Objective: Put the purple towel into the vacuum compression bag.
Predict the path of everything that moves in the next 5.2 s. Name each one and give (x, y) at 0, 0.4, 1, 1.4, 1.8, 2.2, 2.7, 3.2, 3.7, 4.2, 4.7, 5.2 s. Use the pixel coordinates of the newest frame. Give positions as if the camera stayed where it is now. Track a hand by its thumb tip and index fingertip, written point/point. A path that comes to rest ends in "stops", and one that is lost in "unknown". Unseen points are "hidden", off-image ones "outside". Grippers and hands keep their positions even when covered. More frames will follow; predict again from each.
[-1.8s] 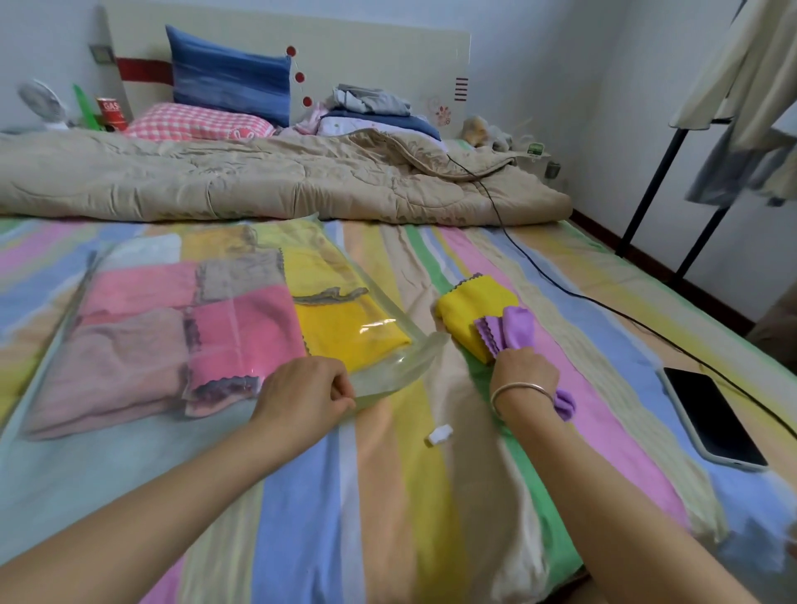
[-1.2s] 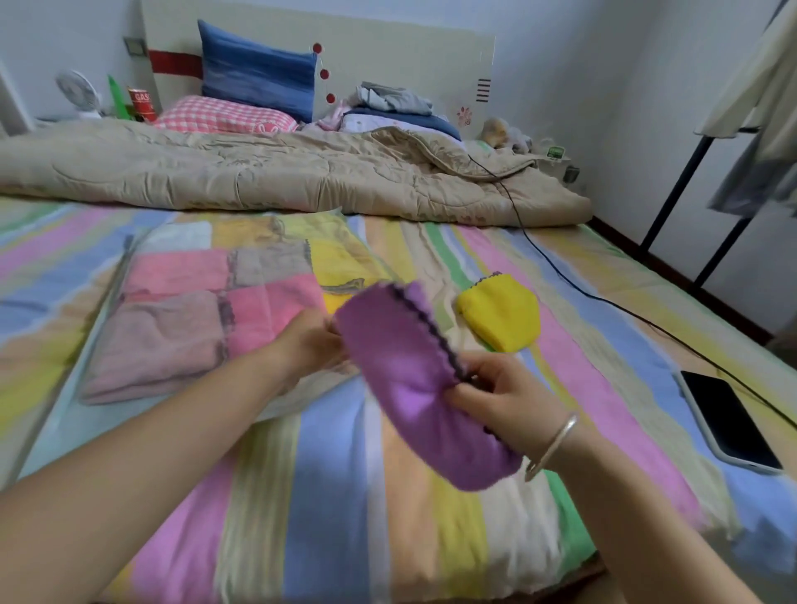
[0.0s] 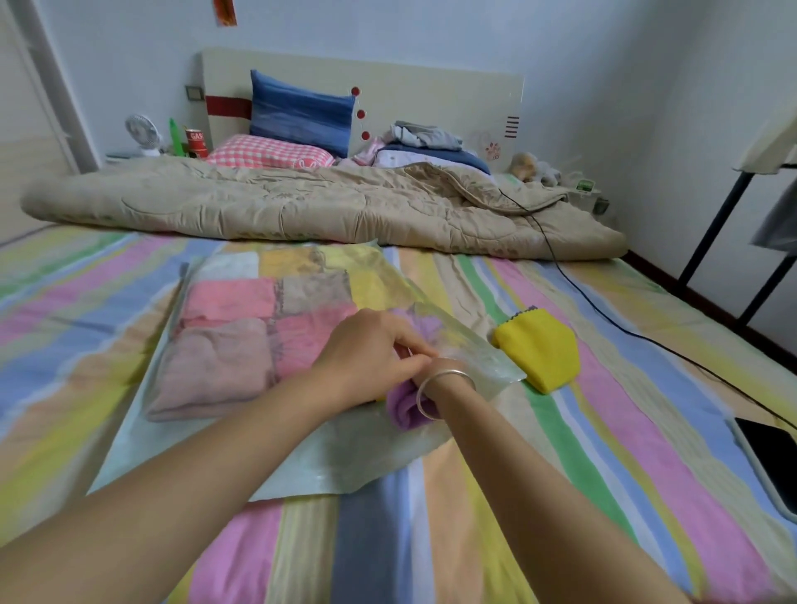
purple towel: hidden hidden (406, 347) (425, 346) (421, 353) (410, 345) (405, 349) (405, 348) (412, 348) stops
clear vacuum compression bag: (299, 361) (299, 350) (300, 357) (300, 358) (305, 355) (304, 355) (306, 356) (308, 359) (307, 362) (307, 360) (304, 356) (323, 357)
left hand: (429, 359)/(441, 351) (421, 347)/(431, 337) (355, 342)/(370, 343) (353, 351)/(367, 353) (326, 347)/(340, 348) (338, 352)/(352, 353) (343, 365)/(358, 367) (347, 375)/(363, 376) (345, 376)/(362, 377) (345, 371)/(363, 374) (410, 363)/(426, 368) (419, 375)/(433, 380)

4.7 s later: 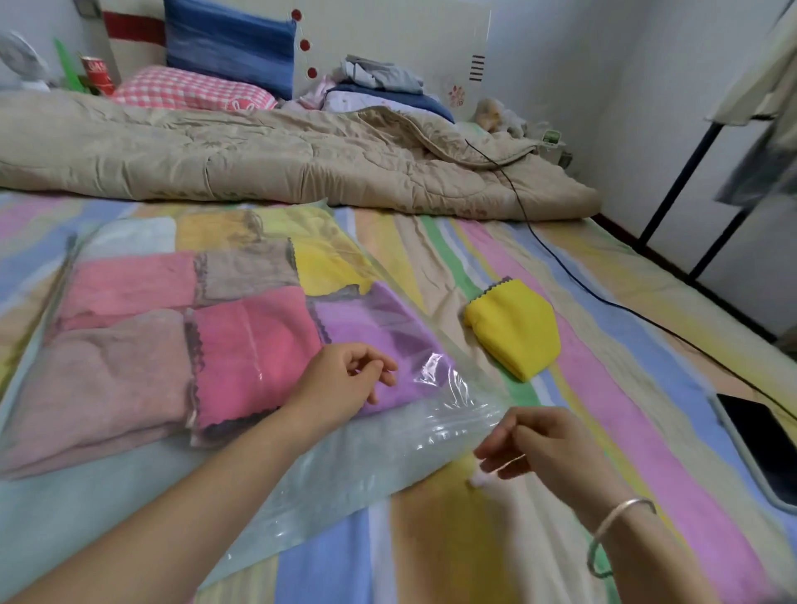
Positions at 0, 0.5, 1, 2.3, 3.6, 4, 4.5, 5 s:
yellow towel: (513, 326) (514, 319) (569, 370) (568, 355) (406, 447) (344, 568) (281, 444) (231, 363)
clear vacuum compression bag: (230, 367) (258, 364) (257, 364) (254, 368) (204, 388) (226, 378) (195, 388) (150, 391)
left hand: (372, 365)/(393, 370) (384, 376)/(401, 382) (381, 379)/(401, 386) (347, 402)/(365, 410) (257, 470)/(278, 419) (190, 424)/(148, 442) (155, 398)/(134, 405) (112, 372)/(137, 399)
right hand: (520, 439)/(487, 447) (534, 322)/(545, 345) (610, 378)/(608, 347) (514, 367)/(559, 352) (411, 474)/(395, 447) (392, 582)/(339, 569) (272, 415)/(265, 418) (223, 340)/(211, 335)

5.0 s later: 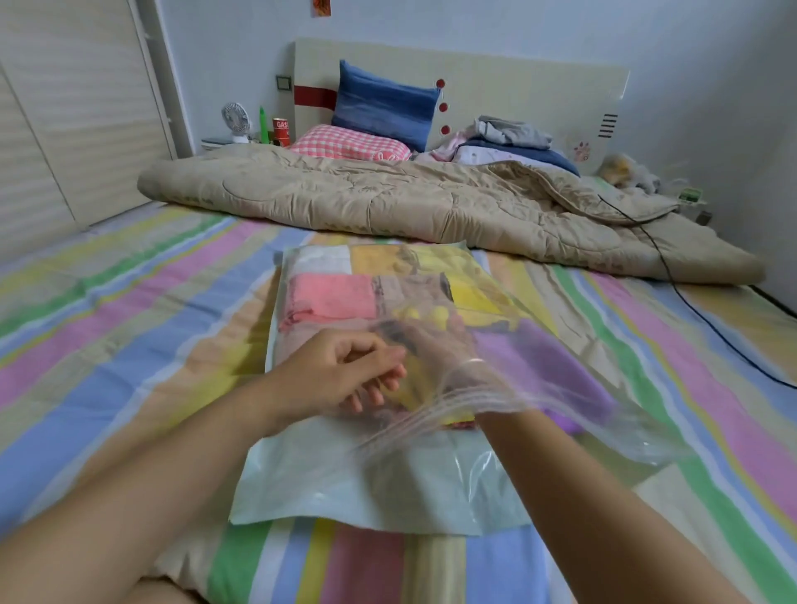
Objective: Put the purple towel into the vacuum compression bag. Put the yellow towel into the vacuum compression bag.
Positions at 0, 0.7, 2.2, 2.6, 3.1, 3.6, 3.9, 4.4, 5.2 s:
yellow towel: (423, 367) (423, 385) (426, 361) (441, 363) stops
clear vacuum compression bag: (411, 374) (426, 363) (423, 367) (420, 374) (423, 386) (429, 393) (447, 401) (430, 392) (407, 400)
small white sealing clip: (647, 520) (647, 520) (647, 520) (647, 520) (647, 520) (631, 529) (572, 537) (298, 603) (314, 572)
left hand: (402, 354)/(402, 378) (405, 368)/(412, 358) (414, 357)/(411, 345) (442, 370)/(438, 337) (594, 486)/(596, 433) (585, 490)/(590, 442) (417, 464)/(423, 441) (246, 491)/(211, 549) (309, 510)/(296, 557)
right hand: (423, 347)/(416, 342) (448, 338)/(463, 346) (428, 347)/(429, 328) (477, 420)/(476, 397) (666, 530)/(658, 515) (628, 521)/(642, 525) (568, 527)/(570, 532) outside (322, 576)/(298, 588)

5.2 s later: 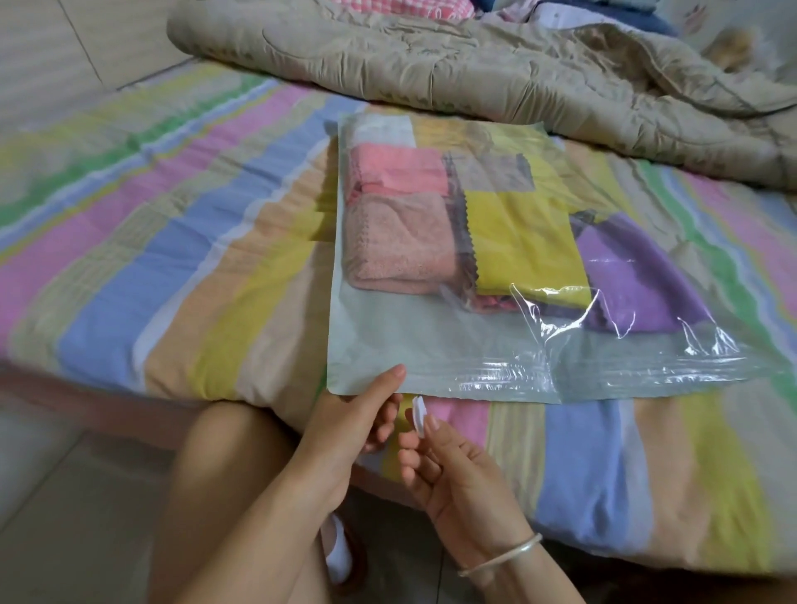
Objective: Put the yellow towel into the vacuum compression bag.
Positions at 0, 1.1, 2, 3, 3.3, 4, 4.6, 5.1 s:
clear vacuum compression bag: (517, 268) (515, 270) (505, 267) (496, 266) stops
small white sealing clip: (418, 413) (416, 397) (408, 377) (379, 381) (370, 382) (336, 395) hidden hidden
left hand: (403, 365)/(395, 402) (404, 379)/(400, 406) (324, 350)/(315, 388) (430, 374)/(418, 413) (383, 377)/(382, 408) (324, 364)/(320, 410) (333, 366)/(332, 393) (335, 369)/(322, 404)
right hand: (426, 418)/(400, 425) (412, 401)/(400, 414) (400, 377)/(398, 410) (431, 376)/(421, 425) (442, 375)/(424, 430) (391, 375)/(375, 434) (321, 361)/(319, 427) (353, 376)/(367, 424)

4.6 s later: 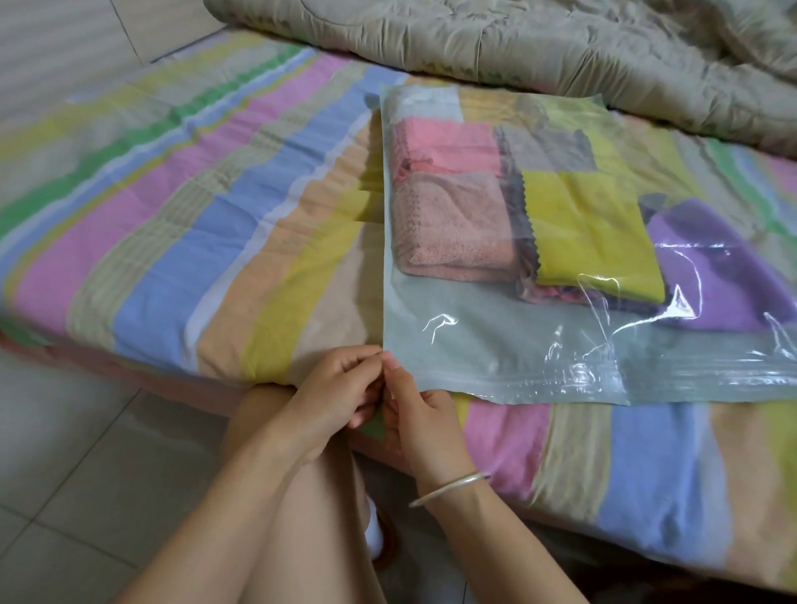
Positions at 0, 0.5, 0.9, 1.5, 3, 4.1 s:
left hand: (386, 354)/(390, 384) (387, 357)/(379, 394) (396, 360)/(409, 395) (391, 365)/(369, 403) (457, 362)/(464, 385) (518, 359)/(537, 387)
right hand: (377, 350)/(374, 418) (405, 365)/(424, 417) (390, 365)/(378, 408) (439, 370)/(452, 406) (519, 367)/(540, 419) (524, 360)/(518, 403)

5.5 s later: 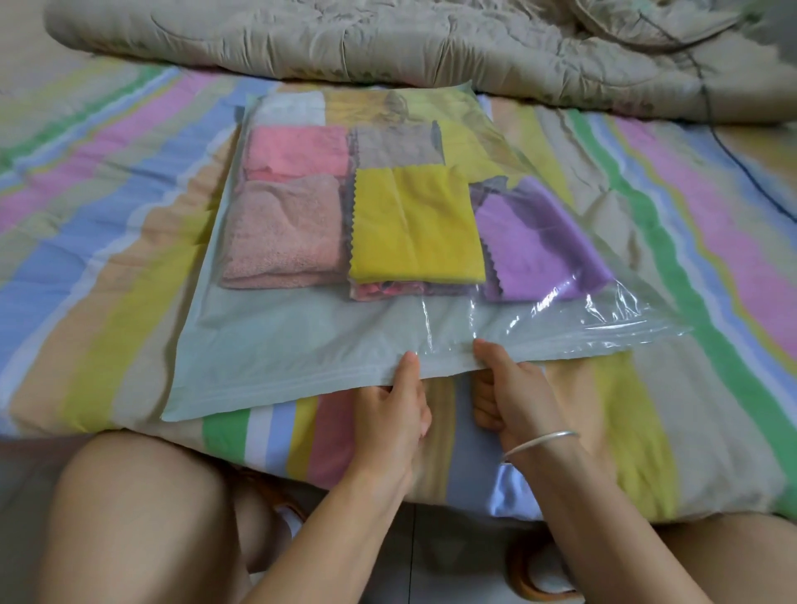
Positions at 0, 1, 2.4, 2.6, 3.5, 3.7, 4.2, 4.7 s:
clear vacuum compression bag: (392, 249) (399, 249) (413, 247) (413, 248) (421, 247) (409, 249) (408, 252) (403, 259)
left hand: (410, 355)/(411, 371) (477, 352)/(476, 379) (561, 349)/(569, 370) (560, 348)/(566, 371) (551, 337)/(581, 384) (528, 348)/(556, 379) (457, 357)/(462, 368) (442, 373)/(454, 384)
right hand: (475, 341)/(503, 371) (530, 335)/(561, 373) (591, 338)/(624, 380) (606, 334)/(648, 383) (614, 323)/(647, 381) (599, 337)/(615, 375) (537, 354)/(532, 382) (538, 364)/(546, 387)

